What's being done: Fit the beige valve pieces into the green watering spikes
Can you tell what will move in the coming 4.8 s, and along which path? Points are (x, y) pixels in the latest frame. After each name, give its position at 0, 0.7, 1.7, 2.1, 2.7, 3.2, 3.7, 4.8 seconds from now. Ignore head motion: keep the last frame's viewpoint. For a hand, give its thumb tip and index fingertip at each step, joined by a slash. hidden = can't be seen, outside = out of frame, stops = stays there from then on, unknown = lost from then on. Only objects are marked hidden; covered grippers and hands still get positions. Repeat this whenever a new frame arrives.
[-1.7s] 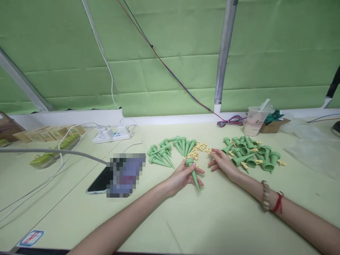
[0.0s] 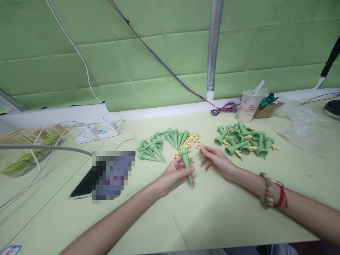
beige valve piece: (198, 147) (201, 150) (196, 157) (194, 159) (194, 161) (195, 163) (191, 160) (198, 170)
left hand: (197, 170)/(194, 161) (193, 163)/(192, 162) (200, 173)/(195, 168) (202, 177)/(195, 166) (202, 177)/(196, 171) (201, 175)/(196, 172) (196, 169)/(197, 165) (195, 177)/(200, 176)
right hand: (199, 149)/(196, 148) (198, 151)/(198, 150) (198, 156)/(195, 156) (197, 158)/(194, 158) (197, 160)/(194, 160) (197, 162)/(194, 163) (194, 162)/(189, 158) (194, 166)/(197, 176)

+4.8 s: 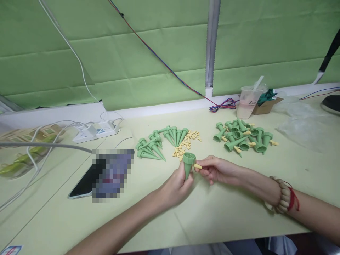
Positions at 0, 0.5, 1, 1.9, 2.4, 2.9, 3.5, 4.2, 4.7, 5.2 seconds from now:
green watering spike: (188, 166) (182, 160) (186, 164) (187, 165) (190, 168) (184, 164) (188, 165) (189, 166) (192, 168) (186, 165)
beige valve piece: (198, 166) (190, 159) (191, 163) (195, 164) (198, 169) (194, 163) (194, 168) (196, 167) (199, 170) (194, 163)
left hand: (194, 174)/(199, 172) (193, 164)/(190, 168) (191, 170)/(192, 171) (193, 173)/(197, 169) (191, 177)/(194, 168) (190, 172)/(193, 171) (191, 173)/(194, 165) (193, 174)/(197, 169) (192, 178)/(194, 165) (191, 172)/(193, 171)
right hand: (193, 162)/(197, 172) (194, 163)/(191, 163) (193, 161)/(198, 176) (195, 167)/(200, 173) (195, 165)/(211, 177) (194, 169)/(202, 173) (194, 162)/(205, 180) (195, 169)/(202, 177) (196, 166)/(208, 176) (195, 165)/(194, 168)

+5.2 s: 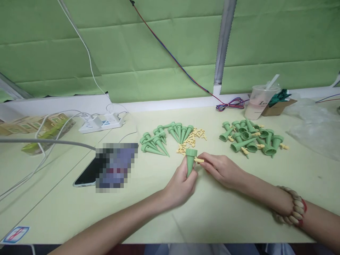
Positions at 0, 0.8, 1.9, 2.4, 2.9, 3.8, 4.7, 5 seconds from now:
green watering spike: (190, 162) (192, 161) (194, 164) (193, 164) (167, 145) (181, 154) (184, 155) (189, 158)
beige valve piece: (199, 161) (200, 163) (199, 162) (199, 171) (173, 141) (188, 152) (193, 157) (197, 158)
left hand: (195, 170)/(198, 169) (195, 169)/(199, 161) (198, 173)/(205, 163) (196, 172)/(199, 168) (178, 150)/(175, 150) (191, 154)/(189, 159) (198, 159)/(194, 158) (200, 162)/(199, 163)
right hand: (200, 163)/(198, 166) (200, 157)/(209, 174) (199, 162)/(202, 169) (200, 162)/(208, 179) (203, 145)/(201, 157) (195, 161)/(190, 160) (200, 152)/(194, 153) (194, 162)/(193, 158)

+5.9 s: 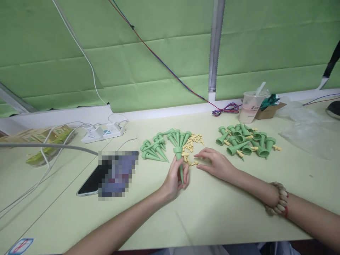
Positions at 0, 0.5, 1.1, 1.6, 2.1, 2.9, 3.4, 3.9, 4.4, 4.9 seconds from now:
green watering spike: (180, 162) (181, 163) (189, 162) (187, 160) (189, 161) (189, 160) (188, 159) (193, 165) (192, 163) (238, 130)
beige valve piece: (194, 164) (197, 156) (198, 164) (193, 163) (198, 165) (196, 164) (195, 163) (201, 169) hidden hidden
left hand: (184, 156)/(186, 169) (179, 153)/(183, 178) (190, 163)/(194, 171) (191, 162)/(194, 169) (191, 162)/(194, 168) (190, 163)/(193, 168) (191, 162)/(192, 167) (193, 169)/(191, 170) (191, 167)/(191, 167) (188, 164)/(183, 150)
right hand: (198, 166)/(194, 160) (198, 157)/(196, 155) (201, 154)/(202, 176) (196, 161)/(198, 172) (199, 154)/(206, 178) (196, 159)/(203, 174) (197, 160)/(201, 174) (197, 164)/(206, 174) (194, 167)/(187, 154) (233, 122)/(231, 115)

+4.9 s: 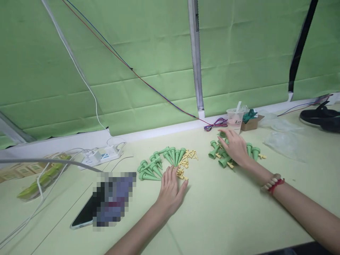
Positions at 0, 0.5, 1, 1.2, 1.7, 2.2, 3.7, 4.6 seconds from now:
green watering spike: hidden hidden hidden hidden (151, 166) (152, 168) (175, 159) (172, 164)
beige valve piece: hidden hidden hidden hidden hidden hidden (188, 180) (190, 169)
left hand: (185, 181)/(180, 167) (182, 176)/(182, 165) (156, 165)/(157, 158) (154, 166)/(158, 159) (157, 166)/(159, 158) (158, 166)/(160, 161) (176, 170)/(180, 174) (172, 169)/(177, 179)
right hand: (220, 137)/(218, 131) (216, 145)/(213, 141) (197, 176)/(193, 164) (197, 176)/(192, 165) (193, 184)/(185, 174) (188, 190)/(180, 181) (189, 183)/(187, 179) (191, 168)/(192, 171)

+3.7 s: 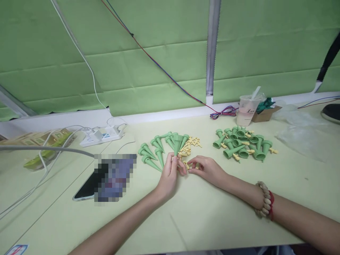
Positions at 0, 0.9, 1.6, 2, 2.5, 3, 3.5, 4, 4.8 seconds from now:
green watering spike: (176, 145) (173, 150) (197, 161) (173, 148) (168, 144) (166, 144) (166, 147) (182, 149) (175, 148)
beige valve piece: (189, 167) (191, 156) hidden hidden (182, 149) (182, 155) (185, 149) (187, 140) (189, 140)
left hand: (178, 157)/(181, 161) (173, 155)/(177, 165) (189, 167)/(190, 176) (175, 158)/(179, 155) (167, 146)/(175, 153) (171, 146)/(168, 144) (174, 150)/(175, 149) (189, 155)/(187, 151) (186, 151)/(171, 140)
right hand: (189, 170)/(188, 166) (192, 155)/(193, 158) (196, 152)/(196, 152) (192, 153)/(194, 153) (182, 148)/(183, 150) (184, 157)/(184, 155) (186, 149)/(186, 150) (188, 139)/(188, 139) (187, 140)/(188, 142)

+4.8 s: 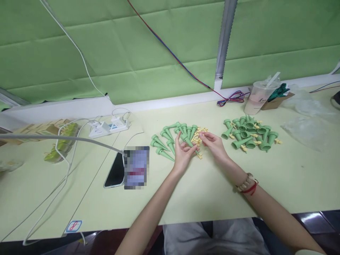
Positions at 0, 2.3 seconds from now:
beige valve piece: (200, 133) (189, 149)
left hand: (198, 144)/(181, 132) (182, 140)/(188, 144)
right hand: (199, 134)/(198, 134) (191, 149)/(190, 156)

